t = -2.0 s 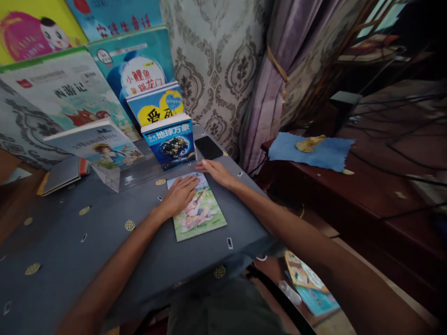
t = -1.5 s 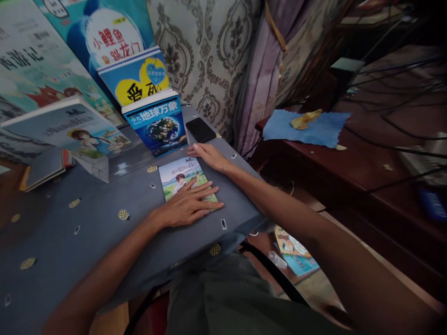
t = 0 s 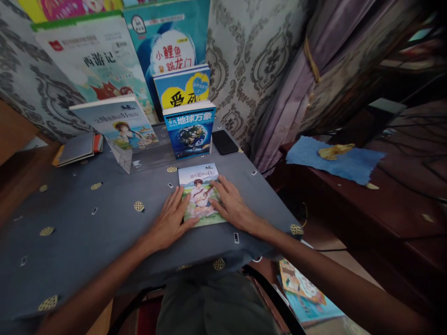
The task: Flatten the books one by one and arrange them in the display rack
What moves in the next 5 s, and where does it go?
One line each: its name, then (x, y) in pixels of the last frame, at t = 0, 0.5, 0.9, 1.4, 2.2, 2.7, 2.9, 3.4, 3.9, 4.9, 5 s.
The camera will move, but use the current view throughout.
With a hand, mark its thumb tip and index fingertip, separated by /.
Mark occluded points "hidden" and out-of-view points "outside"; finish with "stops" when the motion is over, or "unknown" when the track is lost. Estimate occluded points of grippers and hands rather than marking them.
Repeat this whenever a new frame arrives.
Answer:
paperback with guitar-playing boy on cover: (202, 195) (205, 196) (197, 199) (189, 203) (184, 197) (191, 200) (191, 200) (187, 201) (188, 201) (187, 194) (187, 194)
left hand: (196, 218)/(190, 193) (192, 187)/(184, 174) (186, 184)/(185, 172) (215, 206)/(205, 186) (198, 197)/(202, 200) (197, 193)/(199, 201) (196, 193)/(199, 202) (201, 199)/(203, 205) (198, 203)/(204, 201) (200, 222)/(203, 207) (200, 221)/(203, 207)
right hand: (209, 199)/(207, 183) (203, 177)/(204, 166) (210, 170)/(208, 166) (215, 165)/(210, 166) (212, 162)/(206, 171) (212, 161)/(207, 171) (212, 161)/(207, 171) (210, 168)/(206, 173) (219, 165)/(215, 169) (203, 178)/(195, 174) (205, 185)/(196, 183)

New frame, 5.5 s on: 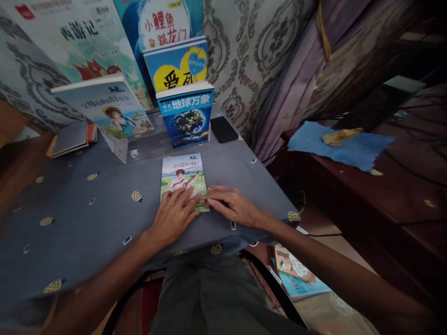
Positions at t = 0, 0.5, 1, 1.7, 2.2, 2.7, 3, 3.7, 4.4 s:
paperback with guitar-playing boy on cover: (184, 182) (183, 183) (186, 186) (187, 187) (169, 180) (133, 158) (135, 156) (100, 100) (113, 113)
left hand: (198, 211)/(200, 196) (197, 210)/(200, 196) (174, 173)/(175, 165) (169, 164)/(168, 157) (143, 150)/(147, 153) (81, 137)/(110, 147) (110, 142)/(120, 145) (54, 89)/(63, 100) (80, 107)/(88, 112)
right hand: (208, 201)/(199, 205) (207, 208)/(202, 212) (194, 168)/(192, 159) (191, 173)/(189, 161) (177, 164)/(178, 163) (149, 150)/(152, 154) (149, 146)/(150, 151) (125, 92)/(122, 91) (138, 108)/(133, 103)

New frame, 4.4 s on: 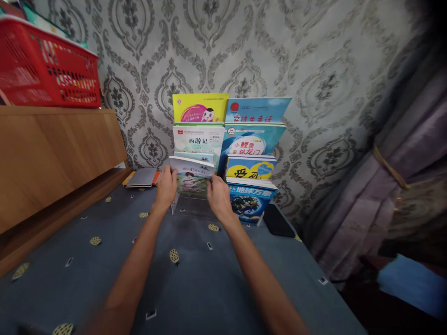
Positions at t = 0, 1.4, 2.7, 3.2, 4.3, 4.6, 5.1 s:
left hand: (175, 170)/(176, 173) (177, 170)/(178, 172) (176, 168)/(178, 173) (179, 170)/(179, 153) stops

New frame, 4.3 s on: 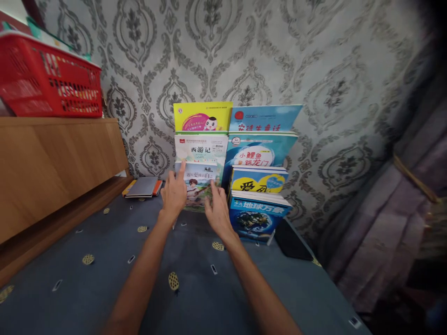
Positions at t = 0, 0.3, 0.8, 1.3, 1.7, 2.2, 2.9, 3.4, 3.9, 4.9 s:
plain grey notebook: (142, 187) (142, 187) (142, 187) (142, 187) (142, 187) (143, 186) (144, 185) (143, 187) (143, 190) (141, 214)
left hand: (182, 181)/(183, 161) (182, 182)/(182, 161) (180, 181)/(180, 161) (177, 183)/(178, 162) (158, 193)/(160, 181) (145, 196)/(145, 193) (147, 195)/(147, 196) unknown
right hand: (207, 197)/(209, 179) (207, 196)/(208, 180) (206, 195)/(204, 182) (204, 195)/(198, 186) (185, 213)/(179, 215) (158, 250)/(155, 252) (160, 249)/(156, 251) (160, 249)/(155, 251) (160, 248)/(155, 250) (162, 244)/(156, 243)

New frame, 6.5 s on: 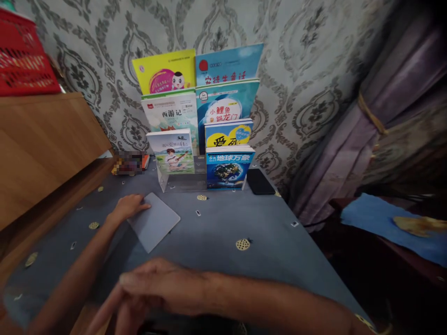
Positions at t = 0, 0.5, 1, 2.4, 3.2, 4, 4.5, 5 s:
plain grey notebook: (153, 221) (185, 233) (228, 238) (225, 239) (226, 248) (227, 267) (226, 265) (224, 227)
left hand: (150, 205)/(144, 202) (175, 220)/(166, 218) (197, 225)/(199, 220) (192, 228)/(191, 219) (214, 271)/(234, 260) (200, 297)/(230, 278) (197, 304)/(230, 278) (203, 224)/(211, 220)

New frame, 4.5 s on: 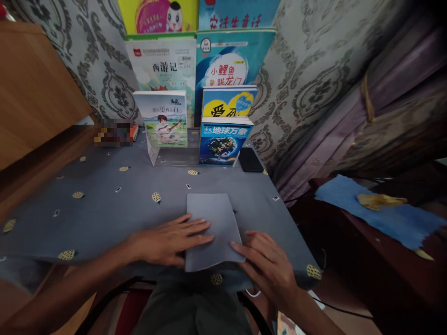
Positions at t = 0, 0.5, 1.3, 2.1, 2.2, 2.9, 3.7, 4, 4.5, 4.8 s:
plain grey notebook: (212, 230) (214, 198) (213, 183) (213, 198) stops
left hand: (184, 260)/(215, 240) (194, 193)/(202, 190) (195, 162)/(194, 167) (199, 190)/(199, 180) (198, 191)/(199, 180) (197, 191)/(200, 178) (207, 197)/(214, 189) (220, 214)/(232, 210) (220, 230)/(234, 231) (205, 233)/(221, 229)
right hand: (240, 252)/(227, 245) (225, 201)/(223, 206) (223, 202)/(231, 215) (222, 206)/(241, 219) (227, 203)/(240, 217) (193, 187)/(195, 174) (225, 180)/(218, 174) stops

